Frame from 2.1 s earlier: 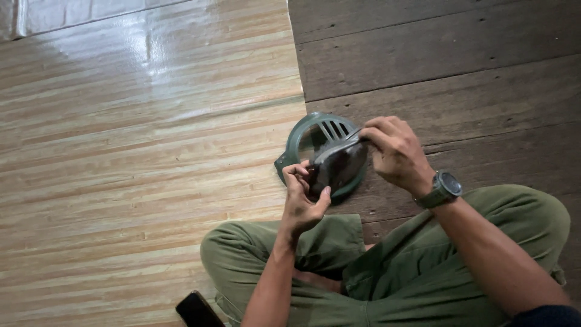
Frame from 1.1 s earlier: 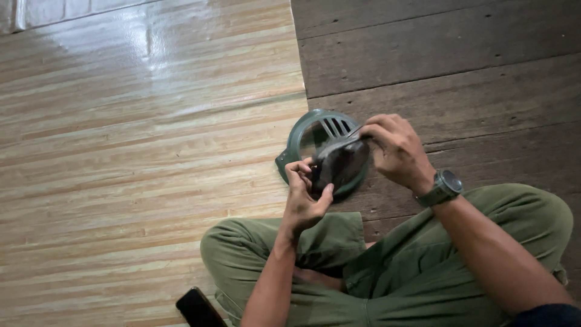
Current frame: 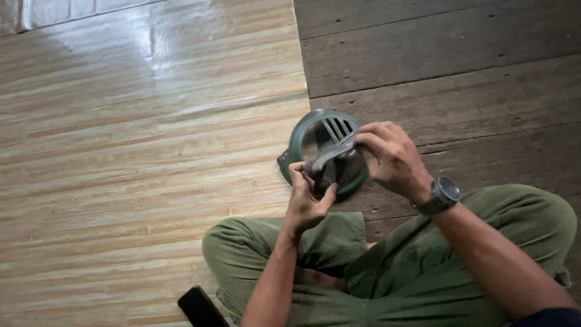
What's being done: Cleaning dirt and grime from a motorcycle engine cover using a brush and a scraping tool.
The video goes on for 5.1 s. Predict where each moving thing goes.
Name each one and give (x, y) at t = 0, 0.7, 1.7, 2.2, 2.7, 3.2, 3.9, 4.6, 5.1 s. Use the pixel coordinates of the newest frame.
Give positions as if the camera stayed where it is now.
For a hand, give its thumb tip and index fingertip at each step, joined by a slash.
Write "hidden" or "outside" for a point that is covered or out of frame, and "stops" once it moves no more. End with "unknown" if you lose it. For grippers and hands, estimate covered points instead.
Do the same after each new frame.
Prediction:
dark metal engine cover: (335, 166) (335, 166) (334, 161) (334, 161) (334, 164) (331, 163) (341, 172) (344, 180) (332, 170)
wire brush with red handle: (343, 148) (341, 150) (347, 145) (343, 150) (344, 148) (337, 160) (367, 121) (362, 134) (375, 117)
left hand: (336, 187)/(316, 173) (339, 190)/(315, 172) (337, 188)/(312, 172) (330, 190)/(309, 164) (329, 189)/(324, 196) (331, 186)/(312, 158) (336, 197)/(328, 172) (304, 214)/(312, 145) (327, 188)/(328, 163)
right hand: (361, 143)/(355, 141) (359, 148)/(351, 145) (364, 144)/(357, 144) (363, 146)/(356, 145) (364, 142)/(359, 140) (357, 151)/(348, 150) (371, 146)/(367, 143) (382, 154)/(375, 155) (385, 136)/(381, 130)

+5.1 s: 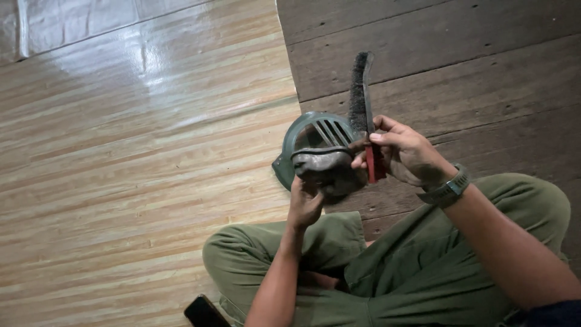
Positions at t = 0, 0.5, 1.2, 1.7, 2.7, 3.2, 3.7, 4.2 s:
dark metal engine cover: (327, 172) (317, 167) (307, 166) (296, 166) (293, 164) (287, 165) (278, 163) (277, 164)
wire brush with red handle: (365, 116) (358, 120) (339, 145) (336, 157) (324, 155) (323, 157) (320, 162) (321, 162)
left hand: (324, 189)/(323, 164) (305, 179)/(301, 166) (294, 175)/(296, 165) (286, 173)/(284, 160) (288, 168)/(284, 161) (282, 168)/(279, 160) (270, 169)/(271, 164) (270, 171)/(269, 164)
right hand: (376, 134)/(371, 129) (367, 143)/(363, 140) (356, 161)/(352, 163) (358, 172)/(353, 172) (342, 173)/(348, 169) (340, 176)/(347, 172) (340, 180)/(348, 179) (345, 180)/(351, 177)

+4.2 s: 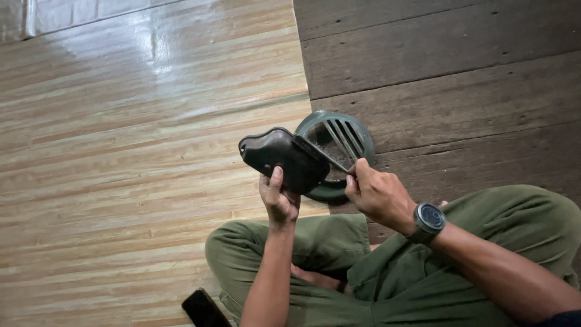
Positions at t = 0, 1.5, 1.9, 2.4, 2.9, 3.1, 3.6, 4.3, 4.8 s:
dark metal engine cover: (283, 160) (280, 165) (284, 165) (288, 164) (286, 164) (284, 163) (294, 166) (294, 167) (289, 167)
wire brush with red handle: (328, 160) (330, 160) (337, 151) (328, 153) (325, 157) (325, 153) (337, 150) (338, 151) (336, 156)
left hand: (276, 167)/(276, 160) (272, 168)/(276, 164) (276, 168)/(280, 162) (278, 166)/(283, 159) (277, 165)/(282, 162) (274, 164)/(279, 160) (280, 163)/(295, 154) (282, 168)/(295, 157) (275, 167)/(289, 155)
right hand: (352, 179)/(357, 176) (356, 174)/(363, 172) (359, 165)/(363, 166) (349, 175)/(352, 166) (346, 177)/(349, 167) (348, 173)/(350, 164) (359, 158)/(356, 162) stops

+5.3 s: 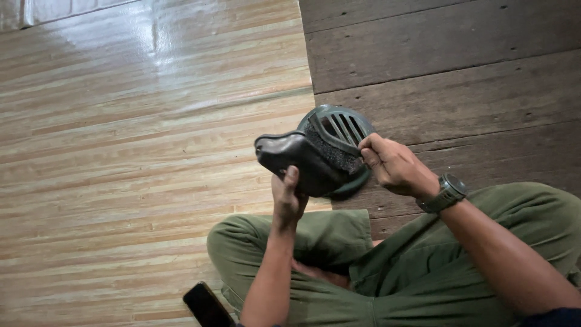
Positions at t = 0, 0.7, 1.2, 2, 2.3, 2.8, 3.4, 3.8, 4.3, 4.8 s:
dark metal engine cover: (299, 163) (297, 164) (314, 167) (330, 171) (329, 170) (334, 172) (340, 176) (336, 176) (345, 179) (333, 164)
wire brush with red handle: (343, 149) (346, 152) (350, 144) (354, 139) (360, 129) (357, 137) (356, 140) (355, 144) (354, 143) (382, 99)
left hand: (293, 167)/(297, 151) (292, 172)/(292, 155) (320, 179)/(317, 164) (340, 187)/(334, 168) (336, 185)/(329, 165) (343, 190)/(338, 169) (345, 196)/(338, 177) (344, 195)/(338, 176) (348, 195)/(345, 177) (333, 181)/(329, 158)
right hand: (363, 152)/(364, 154) (364, 153)/(363, 153) (369, 147)/(364, 149) (379, 138)/(381, 145) (388, 134)/(386, 143) (382, 141)/(385, 150) (380, 141)/(382, 148) (378, 143)/(381, 150) (372, 142)/(374, 147) (394, 123)/(385, 117)

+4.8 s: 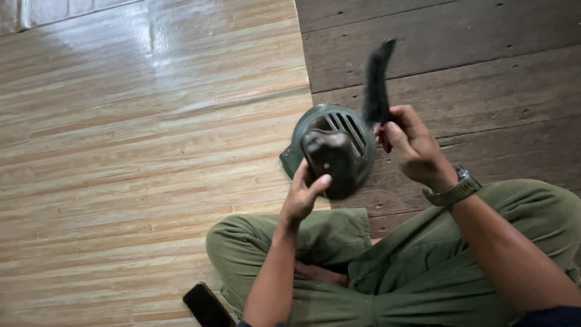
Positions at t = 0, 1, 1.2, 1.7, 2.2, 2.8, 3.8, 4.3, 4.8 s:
dark metal engine cover: (330, 163) (325, 166) (317, 163) (315, 162) (306, 161) (311, 163) (307, 161) (302, 157) (294, 155)
wire brush with red handle: (379, 98) (357, 130) (352, 137) (340, 124) (338, 133) (342, 136) (343, 141) (347, 144) (341, 156)
left hand: (331, 180)/(327, 157) (301, 170)/(317, 158) (291, 166)/(308, 154) (298, 169)/(308, 155) (284, 168)/(299, 153) (291, 167)/(305, 153) (288, 166)/(303, 152) (280, 161)/(295, 150) (276, 159)/(288, 148)
right hand: (390, 122)/(382, 116) (363, 149)/(355, 143) (364, 153)/(356, 150) (361, 158)/(353, 141) (363, 164)/(353, 148) (365, 161)/(350, 150) (362, 164)/(349, 156) (363, 163)/(351, 150) (362, 168)/(349, 161)

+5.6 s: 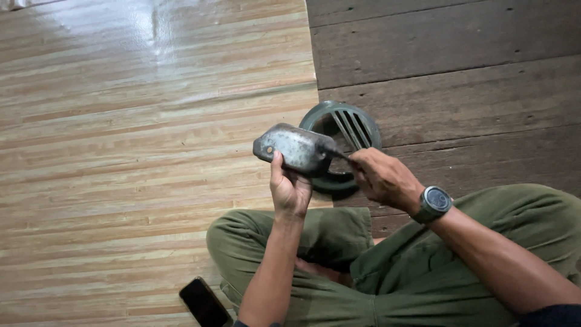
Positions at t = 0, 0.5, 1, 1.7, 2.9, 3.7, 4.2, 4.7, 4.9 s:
dark metal engine cover: (294, 150) (292, 150) (290, 152) (292, 146) (289, 147) (283, 150) stops
wire brush with red handle: (340, 156) (331, 171) (352, 139) (343, 149) (362, 129) (347, 143) (347, 142) (347, 140) (342, 150)
left hand: (275, 154)/(284, 142) (272, 154)/(282, 143) (287, 158)/(284, 143) (286, 158)/(282, 148) (289, 162)/(280, 147) (284, 165)/(286, 144) (281, 164)/(287, 144) stops
right hand: (358, 170)/(350, 160) (350, 183)/(345, 177) (357, 166)/(359, 150) (350, 176)/(352, 159) (359, 163)/(364, 152) (346, 176)/(353, 160) (348, 178)/(354, 158) (349, 175)/(353, 159) (348, 183)/(351, 167)

